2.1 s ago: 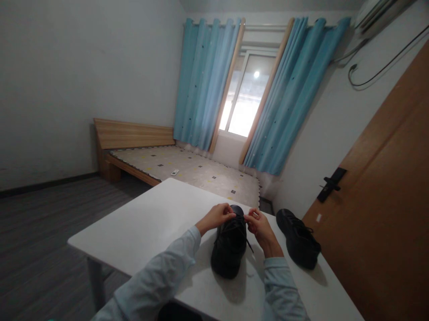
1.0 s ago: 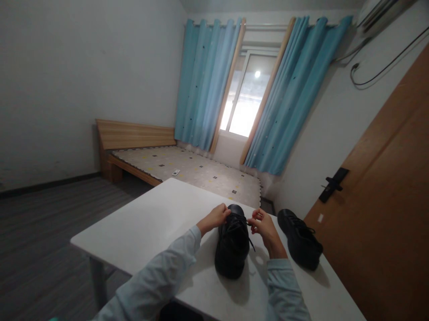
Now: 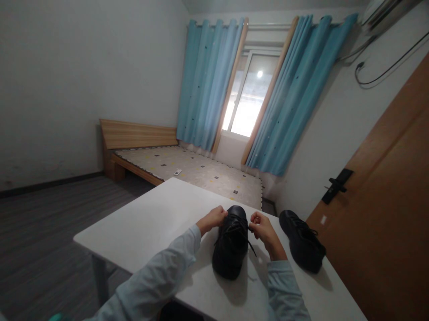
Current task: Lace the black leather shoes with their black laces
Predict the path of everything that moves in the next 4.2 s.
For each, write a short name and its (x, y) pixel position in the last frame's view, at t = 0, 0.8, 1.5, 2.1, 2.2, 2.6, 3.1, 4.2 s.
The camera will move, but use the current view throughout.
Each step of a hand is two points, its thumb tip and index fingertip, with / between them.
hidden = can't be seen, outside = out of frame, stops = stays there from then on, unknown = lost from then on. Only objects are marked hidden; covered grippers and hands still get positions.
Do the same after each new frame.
left hand: (229, 213)/(227, 217) (241, 221)/(238, 217) (237, 214)/(233, 217) (234, 215)/(230, 216) (233, 215)/(230, 216) (240, 217)/(237, 216) (238, 213)/(235, 215) (229, 215)/(226, 219)
right hand: (251, 226)/(252, 222) (240, 215)/(243, 220) (245, 214)/(249, 220) (248, 221)/(254, 226) (248, 222)/(253, 227) (243, 212)/(248, 221) (242, 213)/(249, 221) (248, 225)/(257, 228)

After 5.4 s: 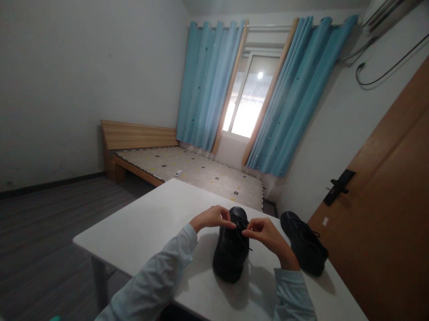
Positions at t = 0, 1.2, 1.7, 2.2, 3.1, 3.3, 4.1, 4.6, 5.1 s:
black shoelace: (239, 227) (242, 219) (242, 219) (242, 216) (241, 212) (242, 212) (238, 220) (238, 225) (238, 225)
left hand: (235, 227)/(228, 225) (243, 222)/(240, 218) (241, 223)/(239, 220) (241, 218)/(240, 216) (233, 197)/(230, 202) (228, 193)/(227, 200) (220, 189)/(216, 198) (216, 197)/(212, 201) (218, 196)/(213, 201)
right hand: (242, 232)/(248, 236) (244, 216)/(244, 221) (244, 214)/(245, 218) (245, 212)/(246, 216) (256, 211)/(255, 219) (260, 210)/(254, 214) (269, 211)/(269, 223) (266, 217)/(269, 225) (267, 216)/(270, 225)

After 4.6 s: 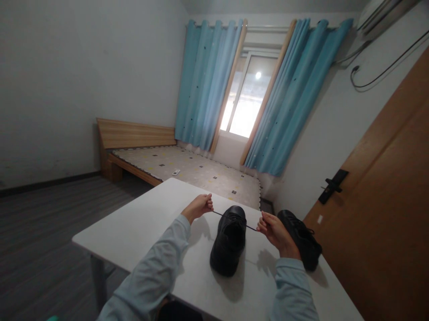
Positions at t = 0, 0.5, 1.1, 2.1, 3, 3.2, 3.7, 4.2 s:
black shoelace: (235, 221) (234, 221) (234, 219) (235, 219) (234, 216) (233, 216) (234, 212) (234, 212)
left hand: (213, 194)/(210, 198) (215, 194)/(210, 199) (232, 216)/(230, 214) (229, 219)/(230, 218) (227, 213)/(230, 218) (226, 213)/(230, 218) (227, 212)/(231, 214) (231, 211)/(232, 211)
right hand: (261, 213)/(264, 221) (262, 212)/(265, 220) (238, 218)/(243, 221) (241, 222)/(234, 221) (238, 218)/(229, 217) (238, 220)/(229, 220) (236, 213)/(231, 213) (235, 214)/(229, 212)

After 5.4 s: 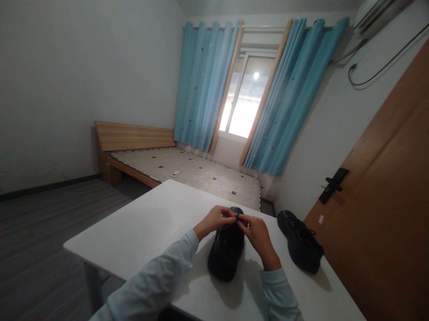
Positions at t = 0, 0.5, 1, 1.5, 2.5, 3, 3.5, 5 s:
black shoelace: (237, 218) (237, 220) (237, 219) (237, 222) (238, 226) (239, 224) (239, 226) (275, 211)
left hand: (236, 221)/(236, 221) (235, 220)/(235, 221) (235, 218)/(234, 218) (230, 218)/(230, 220) (227, 222)/(222, 226) (235, 219)/(226, 225) (234, 222)/(225, 226) (221, 209)/(220, 210)
right hand: (238, 221)/(234, 217) (238, 222)/(239, 224) (240, 219)/(242, 222) (244, 222)/(247, 227) (250, 232)/(251, 235) (246, 227)/(250, 234) (247, 230)/(252, 239) (246, 213)/(246, 215)

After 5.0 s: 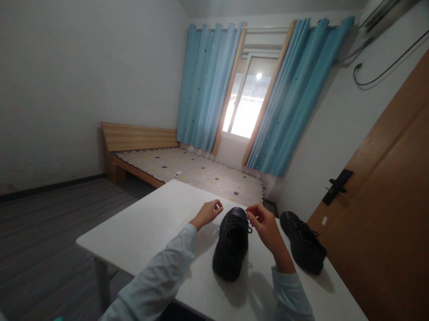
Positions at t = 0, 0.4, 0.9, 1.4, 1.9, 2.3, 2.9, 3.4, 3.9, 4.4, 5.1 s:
black leather shoe: (231, 245) (231, 243) (230, 242) (246, 234) (274, 225) (277, 228) (278, 228) (277, 222) (277, 222) (277, 228) (263, 219)
left hand: (222, 209)/(222, 210) (223, 210)/(223, 211) (223, 219)/(222, 219) (221, 219)/(221, 220) (220, 219)/(221, 220) (220, 218)/(221, 220) (219, 220)/(220, 221) (219, 219)/(220, 221) (219, 219)/(220, 221) (219, 219)/(221, 220) (219, 213)/(221, 214)
right hand: (246, 213)/(247, 215) (223, 250)/(226, 244) (224, 256)/(227, 246) (250, 236)/(250, 227) (275, 228)/(277, 222) (278, 232)/(282, 226) (278, 229)/(282, 222) (261, 231)/(257, 227) (264, 231)/(261, 222) (279, 232)/(281, 227) (263, 226)/(264, 223)

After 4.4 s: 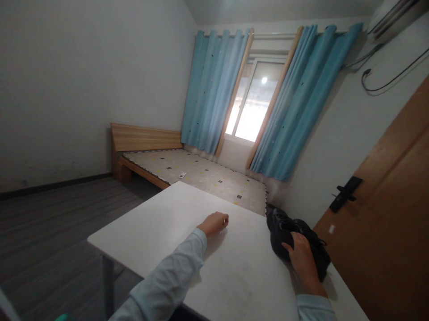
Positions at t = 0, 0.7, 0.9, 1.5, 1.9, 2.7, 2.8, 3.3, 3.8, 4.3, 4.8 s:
black leather shoe: (284, 235) (270, 226) (260, 230) (240, 247) (239, 249) stops
black shoelace: (286, 219) (286, 219) (286, 219) (286, 219) (286, 219) (247, 225) (248, 225) (249, 226) (249, 229) (253, 229) (254, 230)
left hand: (225, 223)/(226, 225) (225, 217)/(226, 219) (225, 214)/(226, 215) (226, 212)/(227, 212) (231, 213)/(231, 213) (241, 218)/(244, 218) (242, 219)/(245, 219) (243, 223)/(245, 223) stops
right hand: (286, 239)/(287, 234) (270, 233)/(271, 229) (258, 237)/(258, 233) (240, 259)/(237, 255) (238, 268)/(237, 259) (250, 224)/(250, 223) (247, 229)/(248, 226) (249, 232)/(247, 231) (251, 230)/(248, 234) (263, 223)/(261, 226) (277, 220)/(274, 224)

